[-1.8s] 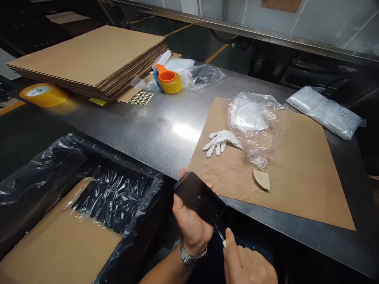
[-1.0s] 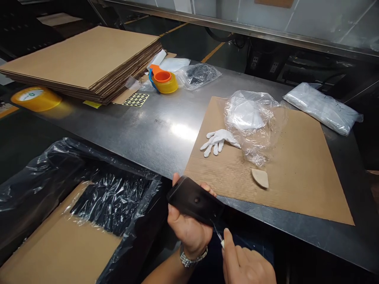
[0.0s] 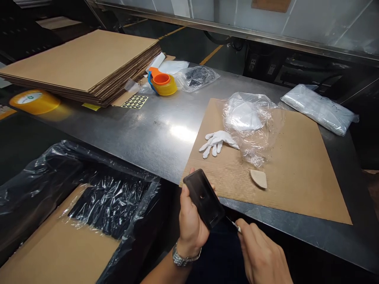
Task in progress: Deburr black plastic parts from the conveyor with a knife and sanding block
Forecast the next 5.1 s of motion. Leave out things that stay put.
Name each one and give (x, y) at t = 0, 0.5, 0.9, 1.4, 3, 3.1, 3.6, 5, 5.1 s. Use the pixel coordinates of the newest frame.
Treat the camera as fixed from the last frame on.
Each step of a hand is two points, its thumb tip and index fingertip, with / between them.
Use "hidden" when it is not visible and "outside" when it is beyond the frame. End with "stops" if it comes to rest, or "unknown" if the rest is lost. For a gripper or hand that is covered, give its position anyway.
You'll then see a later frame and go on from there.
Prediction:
black rectangular plastic part: (204, 199) (209, 201) (209, 201) (210, 203) (216, 202) (215, 200) (224, 206) (240, 243) (240, 241)
cream-handled craft knife: (239, 230) (240, 234) (241, 234) (241, 234) (240, 232) (246, 250) (284, 187) (294, 198) (294, 198)
left hand: (187, 184)/(193, 171) (195, 182)/(202, 169) (195, 183)/(201, 169) (195, 185)/(201, 171) (204, 181)/(209, 171) (203, 180)/(209, 168) (217, 183)/(233, 194) (240, 207)/(258, 243) (238, 204)/(256, 235)
right hand: (242, 236)/(236, 223) (244, 238)/(240, 222) (244, 238)/(240, 222) (244, 238)/(241, 222) (240, 230)/(244, 246) (236, 232)/(235, 257) (286, 190)/(284, 184) (252, 200)/(245, 205) (256, 202)/(246, 198)

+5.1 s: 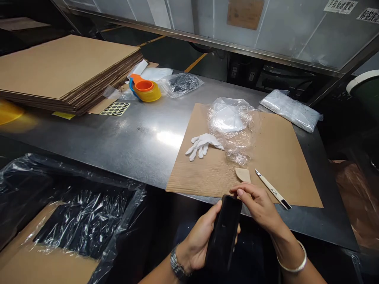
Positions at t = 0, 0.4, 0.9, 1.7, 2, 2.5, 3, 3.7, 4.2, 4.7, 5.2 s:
black rectangular plastic part: (224, 233) (224, 231) (217, 218) (234, 216) (235, 219) stops
left hand: (222, 200)/(238, 225) (223, 201)/(239, 217) (214, 193)/(227, 203) (227, 217)/(226, 217) (235, 226)/(228, 236) (239, 233)/(230, 242) (238, 232)/(231, 242) (239, 232)/(232, 242) (235, 234)/(230, 242) (239, 237)/(232, 248) (235, 237)/(230, 247)
right hand: (236, 195)/(229, 193) (233, 201)/(229, 201) (225, 234)/(228, 196) (238, 209)/(226, 199) (237, 210)/(226, 199) (236, 211)/(227, 196) (235, 210)/(224, 201) (236, 209)/(223, 210) (234, 209)/(222, 208) (235, 208)/(223, 210) (235, 208)/(223, 203)

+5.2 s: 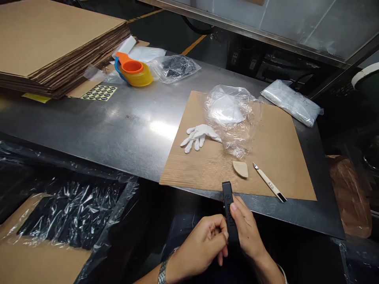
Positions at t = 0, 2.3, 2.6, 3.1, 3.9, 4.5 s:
black rectangular plastic part: (230, 214) hidden (235, 213) (234, 214) (232, 213) (239, 197)
left hand: (232, 231)/(226, 241) (229, 234)/(231, 233) (234, 222)/(229, 228) (233, 223)/(229, 229) (233, 232)/(228, 232) (225, 208)/(229, 204)

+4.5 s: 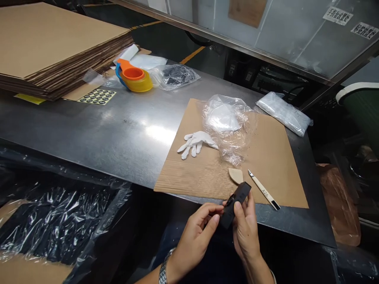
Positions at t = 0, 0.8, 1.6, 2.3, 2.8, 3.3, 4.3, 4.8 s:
black rectangular plastic part: (235, 205) (235, 197) (223, 185) (213, 175) stops
small clear plastic bag: hidden hidden hidden (231, 125) (219, 158) (205, 184) (209, 182) (196, 171)
left hand: (220, 217)/(225, 212) (215, 216)/(222, 202) unknown
right hand: (239, 202)/(246, 187) (228, 192)/(242, 178) (224, 151)/(220, 152) (228, 117)/(228, 116) (220, 151)/(221, 158) (213, 190)/(211, 163) (212, 171)/(218, 181) (201, 177)/(204, 185)

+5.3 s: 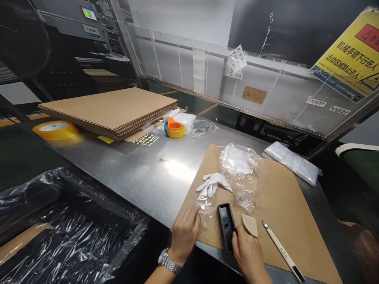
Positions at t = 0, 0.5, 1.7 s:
black rectangular plastic part: (227, 228) (217, 246) (202, 232)
small clear plastic bag: (205, 210) (200, 216) (201, 223)
left hand: (198, 214)/(201, 210) (202, 226)/(207, 228) (191, 228)/(201, 224)
right hand: (234, 233)/(234, 240) (224, 244)/(221, 263) (207, 227)/(208, 236)

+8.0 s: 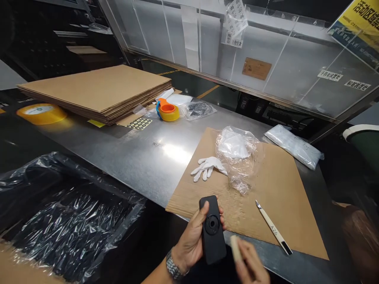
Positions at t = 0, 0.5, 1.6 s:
beige wedge-shaped sanding block: (236, 251) (230, 234) hidden
black rectangular plastic part: (212, 229) (217, 257) (209, 239)
left hand: (209, 203)/(217, 200) (218, 221)/(237, 255) (207, 208)/(217, 211)
right hand: (240, 261)/(235, 241) (233, 252)/(226, 231) unknown

